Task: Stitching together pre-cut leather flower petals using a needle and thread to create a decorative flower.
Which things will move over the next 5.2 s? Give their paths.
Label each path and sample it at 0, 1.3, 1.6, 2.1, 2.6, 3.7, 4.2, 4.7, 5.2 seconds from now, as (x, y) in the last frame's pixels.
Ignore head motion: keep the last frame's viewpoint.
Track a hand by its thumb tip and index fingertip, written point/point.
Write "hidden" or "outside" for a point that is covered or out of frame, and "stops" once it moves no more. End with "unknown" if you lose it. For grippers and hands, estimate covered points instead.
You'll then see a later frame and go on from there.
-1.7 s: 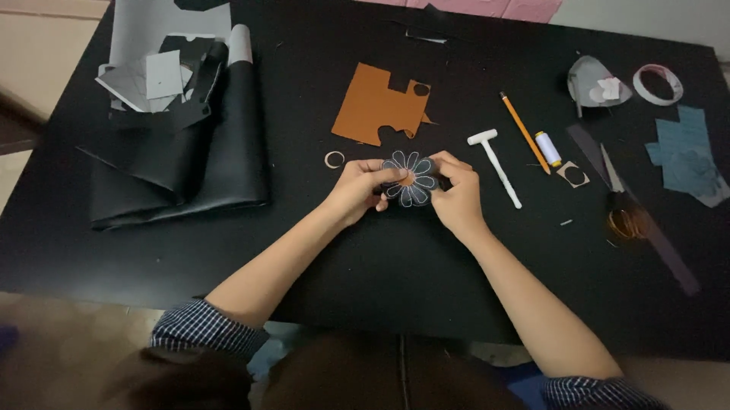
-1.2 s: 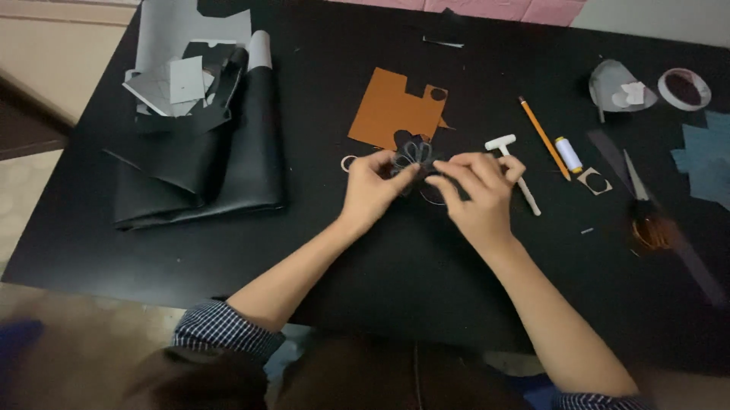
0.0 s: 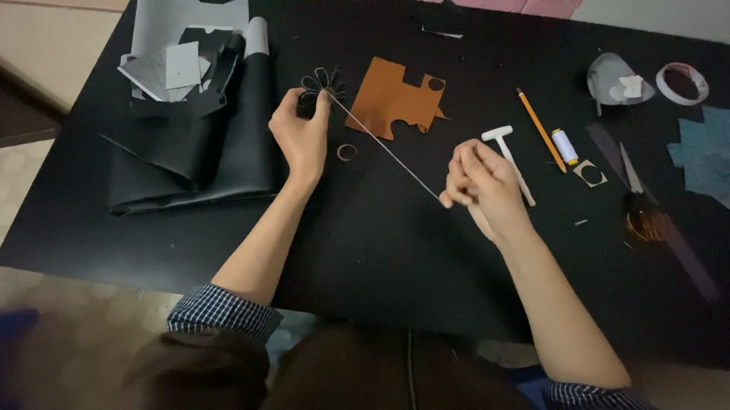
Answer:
leather flower with stitched petals: (323, 90) (334, 94) (392, 123) (423, 151) (423, 151) (438, 158) (422, 142) (434, 159) (369, 109)
needle with white thread: (445, 194) (456, 181) (441, 170) (427, 159) (429, 158) (439, 178) (426, 153) (427, 150) (417, 140)
left hand: (321, 93)/(319, 91) (331, 98)/(328, 93) (389, 125)/(386, 124) (427, 152)/(422, 147) (426, 157)/(422, 148) (429, 172)/(439, 160) (412, 153)/(419, 141) (427, 168)/(436, 160) (362, 114)/(363, 108)
right hand: (463, 147)/(453, 163) (471, 148)/(462, 148) (446, 157)/(443, 152) (428, 165)/(424, 154) (431, 164)/(426, 155) (446, 168)/(435, 162) (431, 165)/(427, 176) (440, 162)/(433, 175) (434, 168)/(429, 153)

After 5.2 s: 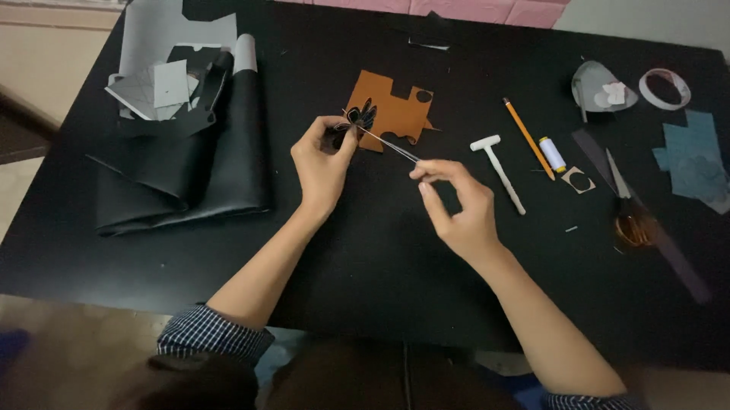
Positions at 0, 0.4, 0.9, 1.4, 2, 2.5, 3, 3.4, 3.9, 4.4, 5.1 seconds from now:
leather flower with stitched petals: (357, 124) (398, 155) (418, 191) (407, 176) (410, 179) (409, 171) (412, 175) (396, 160) (398, 155) (406, 165) (402, 164)
needle with white thread: (405, 155) (381, 189) (395, 207) (463, 157) (483, 163) (426, 166) (423, 171) (422, 172) (482, 156) (428, 168) (424, 174)
left hand: (350, 129)/(351, 124) (393, 156)/(391, 147) (413, 188)/(419, 181) (404, 173)/(408, 163) (411, 176)/(410, 170) (412, 172)/(411, 164) (414, 173)/(413, 168) (400, 159)/(398, 158) (398, 151)/(398, 145) (406, 164)/(403, 153) (404, 161)/(401, 158)
right hand: (422, 182)/(417, 167) (474, 150)/(459, 141) (430, 175)/(429, 181) (509, 129)/(503, 135) (513, 122)/(515, 123) (432, 170)/(430, 169) (427, 168)/(427, 171) (430, 175)/(431, 182) (508, 139)/(503, 136) (433, 172)/(431, 171) (436, 173)/(436, 177)

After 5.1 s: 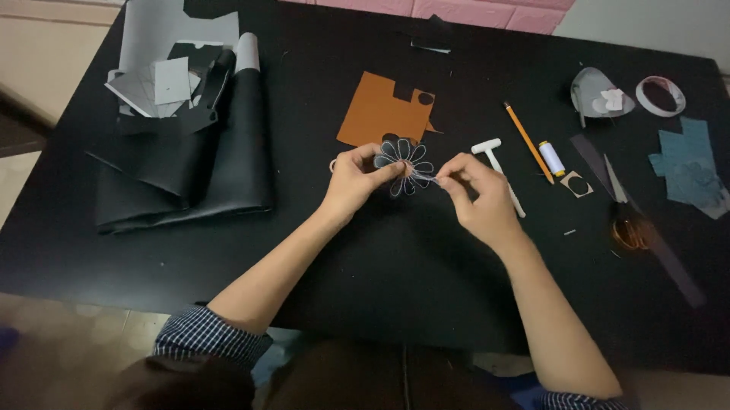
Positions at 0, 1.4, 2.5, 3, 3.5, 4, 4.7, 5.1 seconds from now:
leather flower with stitched petals: (405, 167) (401, 170) (394, 154) (408, 164) (420, 183) (405, 166) (414, 176) (416, 176)
needle with white thread: (428, 178) (412, 183) (531, 159) (528, 156) (484, 164) (437, 173) hidden hidden
left hand: (407, 165)/(404, 161) (404, 171)/(400, 168) (388, 148)/(393, 146) (402, 166)/(409, 156) (424, 184)/(422, 177) (411, 166)/(407, 160) (419, 169)/(416, 173) (420, 168)/(418, 175)
right hand: (440, 176)/(439, 181) (419, 187)/(419, 196) (586, 126)/(583, 123) (562, 130)/(567, 117) (443, 178)/(434, 174) (445, 165)/(443, 160) (431, 178)/(428, 180) (439, 179)/(432, 177)

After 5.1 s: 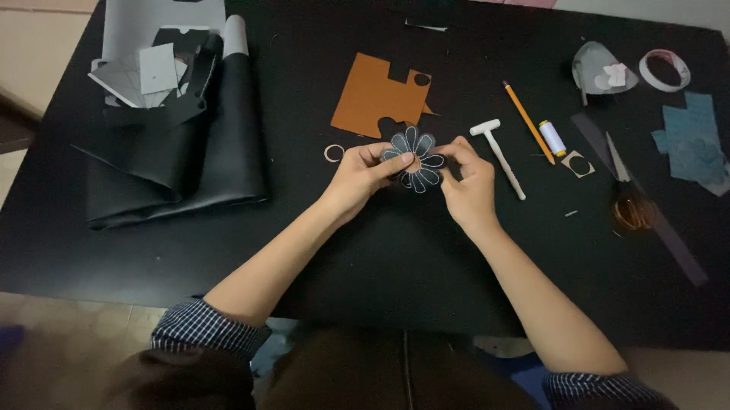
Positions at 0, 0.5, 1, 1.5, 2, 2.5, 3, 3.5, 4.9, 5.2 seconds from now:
leather flower with stitched petals: (413, 161) (416, 162) (416, 167) (416, 166) (417, 162) (412, 158) (414, 159) (417, 166) (416, 181) (420, 175)
left hand: (417, 153)/(415, 159) (420, 159)/(418, 160) (418, 163)/(418, 162) (417, 160)/(416, 159) (417, 157)/(418, 156) (410, 152)/(413, 152) (408, 152)/(414, 155) (416, 159)/(416, 161) (413, 172)/(414, 175) (417, 165)/(421, 166)
right hand: (437, 163)/(429, 161) (431, 165)/(427, 165) (432, 167)/(427, 164) (417, 173)/(415, 155) (417, 169)/(421, 161) (416, 171)/(414, 172) (430, 168)/(426, 172) (428, 171)/(427, 174) (432, 168)/(431, 177) (427, 171)/(428, 172)

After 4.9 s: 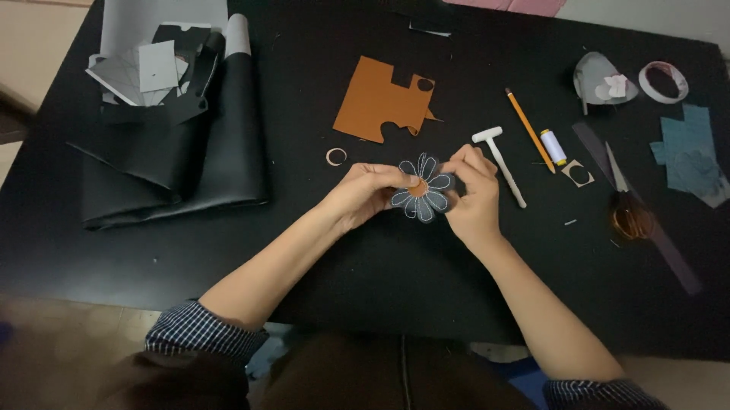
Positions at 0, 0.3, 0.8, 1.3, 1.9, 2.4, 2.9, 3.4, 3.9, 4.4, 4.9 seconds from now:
leather flower with stitched petals: (420, 188) (424, 182) (425, 189) (415, 174) (330, 105) (324, 90) (414, 158) (415, 159) (417, 158) (418, 158) (422, 161)
needle with white thread: hidden hidden hidden (417, 172) (426, 176) (435, 186) (423, 166) (422, 166) (423, 165) (423, 164) (420, 175)
left hand: (416, 179)/(417, 182) (421, 173)/(425, 173) (425, 180)/(425, 182) (417, 169)/(410, 175) (333, 108)/(325, 112) (324, 89)/(324, 91) (416, 158)/(413, 154) (416, 163)/(414, 161) stops
right hand: (436, 176)/(435, 184) (431, 179)/(432, 179) (417, 192)/(420, 179) (420, 171)/(422, 174) (487, 154)/(477, 164) (498, 142)/(484, 148) (429, 170)/(424, 165) (425, 172)/(419, 164) (428, 172)/(420, 166) (429, 172)/(421, 163) (428, 175)/(418, 170)

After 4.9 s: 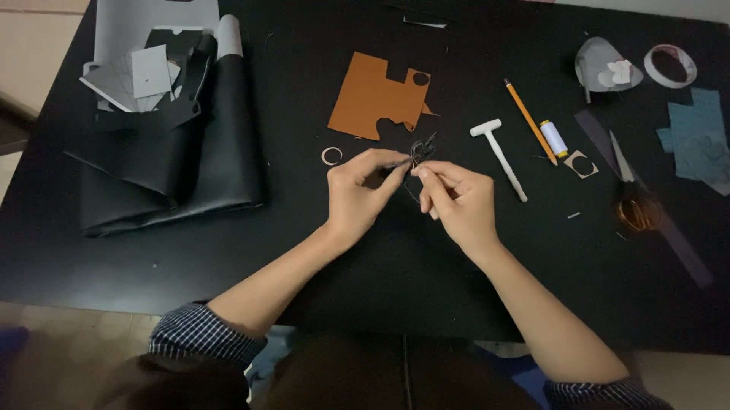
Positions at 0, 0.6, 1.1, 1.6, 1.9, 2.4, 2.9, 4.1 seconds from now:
leather flower with stitched petals: (416, 158) (429, 173) (417, 163) (429, 171) (428, 178) (358, 110) (413, 171) (409, 166)
needle with white thread: (415, 172) (419, 207) (417, 165) (414, 164) (411, 163) (407, 161) hidden (527, 141)
left hand: (406, 165)/(409, 156) (417, 189)/(419, 181) (411, 170)/(415, 157) (409, 194)/(426, 184) (405, 193)/(422, 198) (353, 119)/(348, 109) (405, 166)/(405, 156) (403, 168)/(407, 154)
right hand: (423, 172)/(413, 167) (434, 173)/(416, 173) (428, 173)/(421, 195) (434, 174)/(429, 173) (433, 181)/(431, 182) (427, 177)/(418, 181) (444, 151)/(432, 159) (591, 112)/(587, 106)

